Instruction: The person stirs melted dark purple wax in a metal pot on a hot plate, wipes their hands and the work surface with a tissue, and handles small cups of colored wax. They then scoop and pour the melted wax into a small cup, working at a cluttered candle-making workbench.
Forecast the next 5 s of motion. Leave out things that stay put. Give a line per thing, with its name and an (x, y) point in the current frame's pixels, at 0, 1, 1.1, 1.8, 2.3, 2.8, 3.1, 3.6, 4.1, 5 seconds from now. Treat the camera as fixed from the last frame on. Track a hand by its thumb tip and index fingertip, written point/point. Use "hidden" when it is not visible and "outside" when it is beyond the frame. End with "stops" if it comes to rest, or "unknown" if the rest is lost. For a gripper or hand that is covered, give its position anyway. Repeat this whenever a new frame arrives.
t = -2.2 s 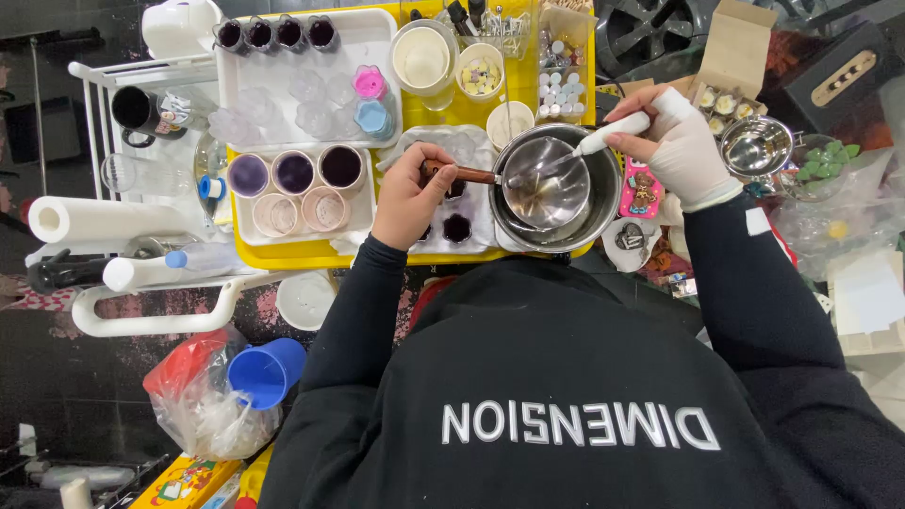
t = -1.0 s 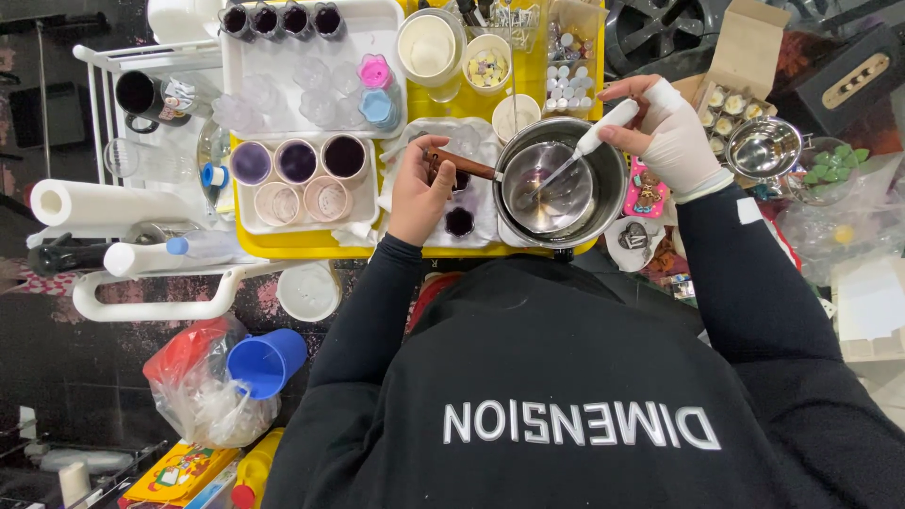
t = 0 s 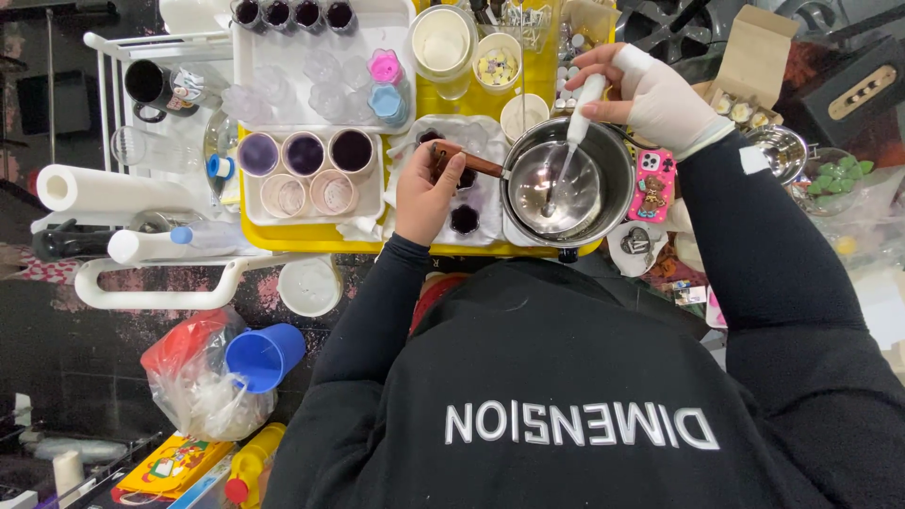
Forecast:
small steel melting pot with wooden handle: (554, 188) (551, 192) (551, 192) (608, 174) stops
white-handled metal spatula: (573, 144) (572, 145) (571, 145) (632, 130) stops
clear faceted mold of dark purple wax: hidden hidden hidden (470, 217) (470, 217) (491, 219) (493, 221) (490, 227) (457, 233) (337, 40)
left hand: (459, 159)/(457, 151) (461, 164)/(451, 143) (458, 165)/(446, 142) (420, 191)/(414, 156) (407, 208)/(414, 191) (391, 213)/(397, 198) (391, 212)/(396, 197) (392, 216)/(397, 201) (386, 213)/(391, 198) (335, 209)/(339, 193)
right hand: (584, 112)/(576, 66) (570, 128)/(569, 60) (577, 126)/(587, 40) (670, 184)/(697, 169) (486, 247)/(487, 219) (496, 240)/(504, 200) (498, 242)/(504, 200) (487, 246)/(500, 207) (463, 258)/(472, 217) (353, 74)/(347, 9)

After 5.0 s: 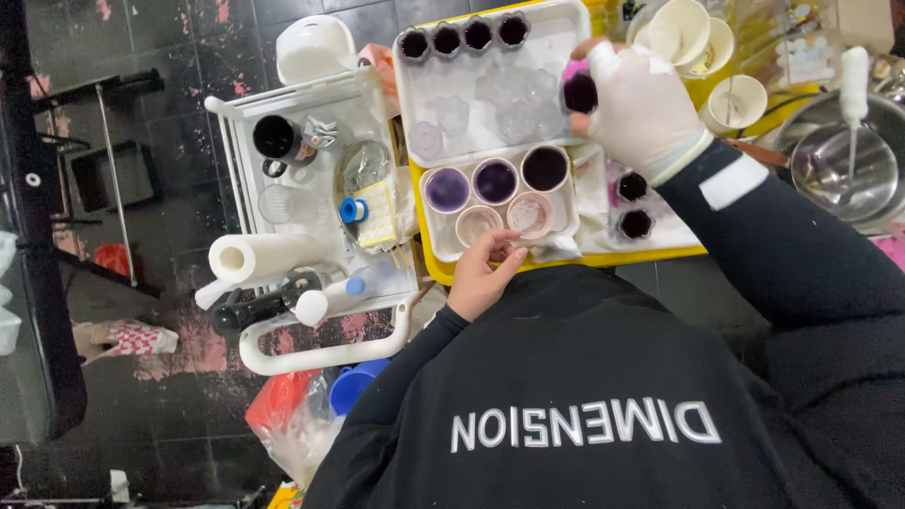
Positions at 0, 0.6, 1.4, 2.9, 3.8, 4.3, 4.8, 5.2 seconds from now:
clear faceted mold of dark purple wax: (580, 93) (554, 21) (546, 24) (552, 16) stops
clear faceted mold of dark purple wax: (635, 223) (635, 223) (635, 223) hidden (647, 228) (647, 229) (639, 230) (595, 150)
left hand: (522, 255)/(518, 236) (516, 255)/(511, 239) (518, 256)/(514, 241) (558, 251)/(558, 241) (566, 262)/(562, 253) (532, 264)/(528, 255) (526, 260)/(524, 253) (512, 261)/(511, 253)
right hand: (573, 122)/(581, 59) (549, 41)/outside (542, 43)/outside (626, 179)/(638, 162) (639, 249)/(664, 231) (635, 244)/(662, 227) (628, 250)/(658, 227) (580, 175)/(611, 138)

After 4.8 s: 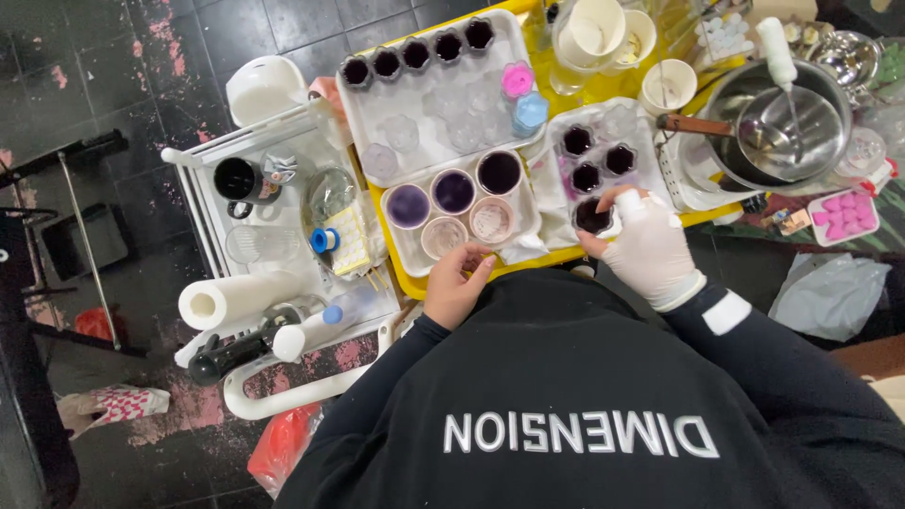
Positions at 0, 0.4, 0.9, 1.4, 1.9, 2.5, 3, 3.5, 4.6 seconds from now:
clear faceted mold of dark purple wax: (593, 215) (530, 145) (405, 82) (359, 74) (359, 86) (359, 84) (360, 80) (368, 91) (368, 91)
left hand: (491, 261)/(488, 254) (478, 263)/(476, 256) (465, 273)/(461, 266) (448, 269)/(445, 263) (444, 265)/(440, 258) (445, 267)/(441, 258) (447, 266)/(443, 259) (458, 255)/(454, 248) (462, 257)/(458, 250)
right hand: (584, 236)/(607, 210) (522, 171)/(543, 132) (403, 108)/(404, 64) (358, 96)/(355, 53) (362, 106)/(357, 69) (357, 104)/(358, 66) (354, 102)/(363, 55) (456, 46)/(442, 8) (467, 41)/outside

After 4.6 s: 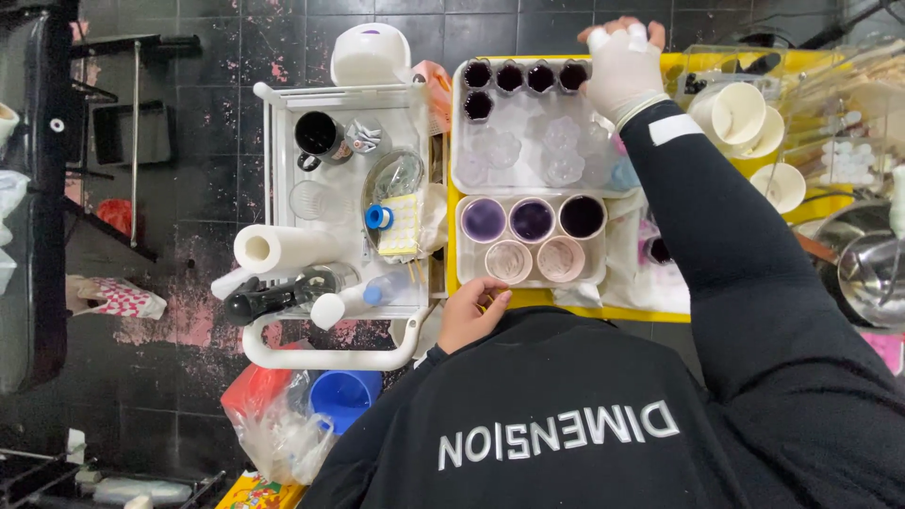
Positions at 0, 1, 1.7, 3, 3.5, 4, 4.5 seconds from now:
clear faceted mold of dark purple wax: (659, 250) (659, 250) (649, 259) (534, 117) (517, 113) (509, 115) (505, 112)
left hand: (508, 297)/(505, 288) (459, 267)/(441, 246) (457, 268)/(434, 246) stops
right hand: (583, 90)/(586, 42) (648, 295)/(669, 263) (638, 278)/(663, 249) (524, 144)/(535, 98) (513, 136)/(522, 99) (510, 137)/(518, 105) (506, 135)/(517, 101)

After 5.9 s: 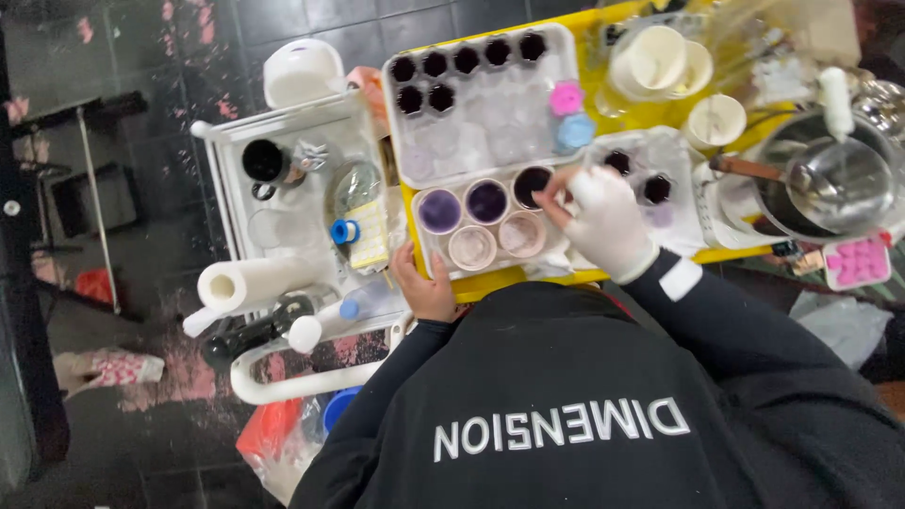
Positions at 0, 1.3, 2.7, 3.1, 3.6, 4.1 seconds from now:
clear faceted mold of dark purple wax: (656, 188) (643, 222) (473, 82) (476, 86) stops
right hand: (539, 198)/(558, 197) (630, 238)/(654, 204) (473, 107)/(475, 63) (477, 110)/(479, 69) (477, 114)/(482, 73) (479, 113)/(486, 71)

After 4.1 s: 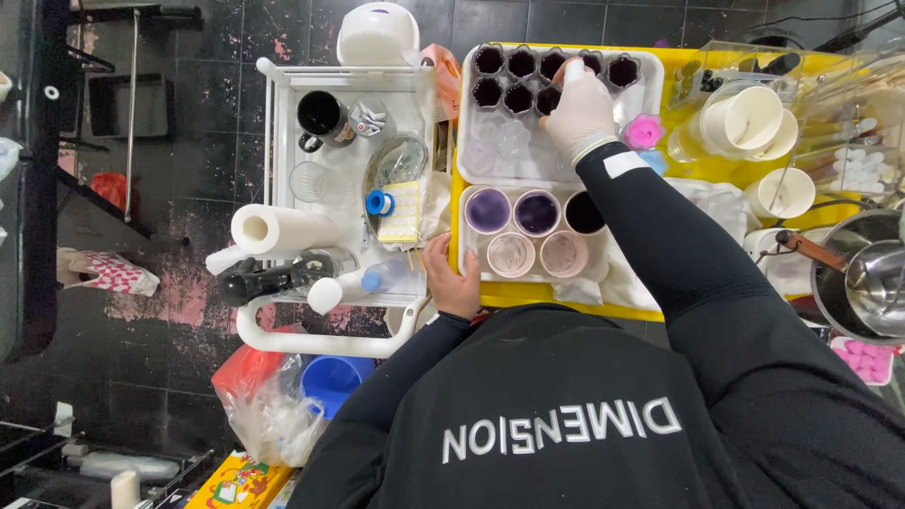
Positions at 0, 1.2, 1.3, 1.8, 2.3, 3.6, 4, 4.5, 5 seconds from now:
clear faceted mold of dark purple wax: hidden (673, 214) (672, 216) (666, 219) (659, 225) (603, 100) (602, 103) (592, 103) (588, 104)
right hand: (542, 122)/(561, 82) (658, 233)/(690, 199) (656, 234)/(687, 199) (651, 234)/(675, 201) (644, 245)/(669, 208) (598, 121)/(612, 88) (594, 125)/(610, 95) (588, 126)/(601, 90) (584, 127)/(598, 94)

